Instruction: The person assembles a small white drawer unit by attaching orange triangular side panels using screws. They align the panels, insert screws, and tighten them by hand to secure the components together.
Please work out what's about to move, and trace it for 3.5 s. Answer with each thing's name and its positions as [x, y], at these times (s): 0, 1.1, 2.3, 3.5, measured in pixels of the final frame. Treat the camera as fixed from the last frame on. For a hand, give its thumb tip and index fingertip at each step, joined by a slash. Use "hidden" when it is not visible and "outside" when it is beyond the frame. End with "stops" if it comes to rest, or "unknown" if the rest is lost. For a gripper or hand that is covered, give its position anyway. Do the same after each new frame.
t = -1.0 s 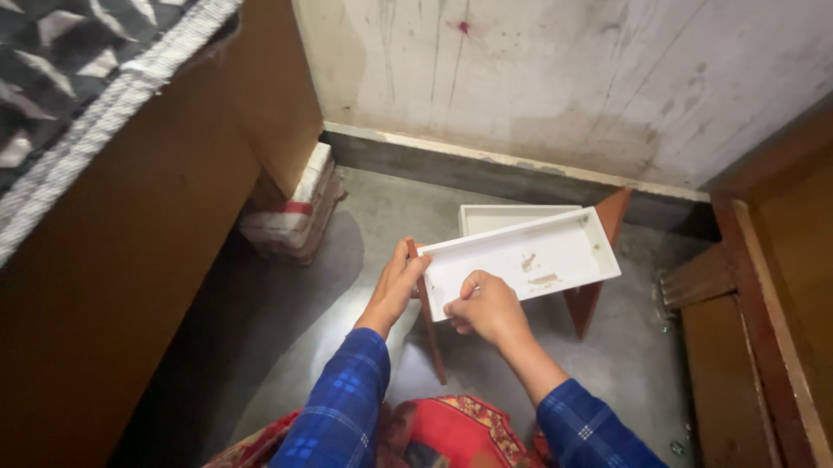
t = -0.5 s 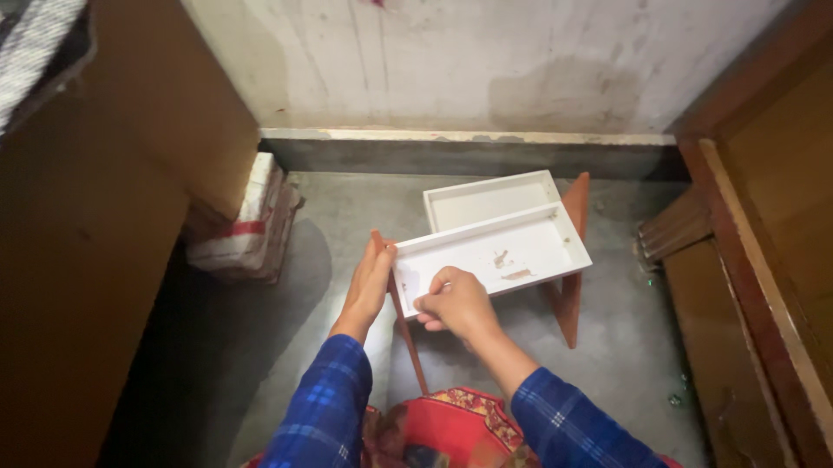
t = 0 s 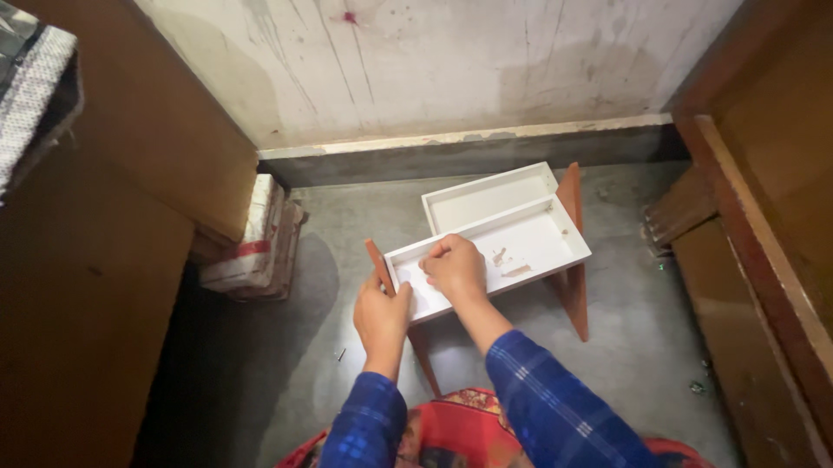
right hand: [420, 261]/[430, 260] [402, 265]/[410, 263] [407, 271]/[409, 267] [408, 269]/[411, 268]

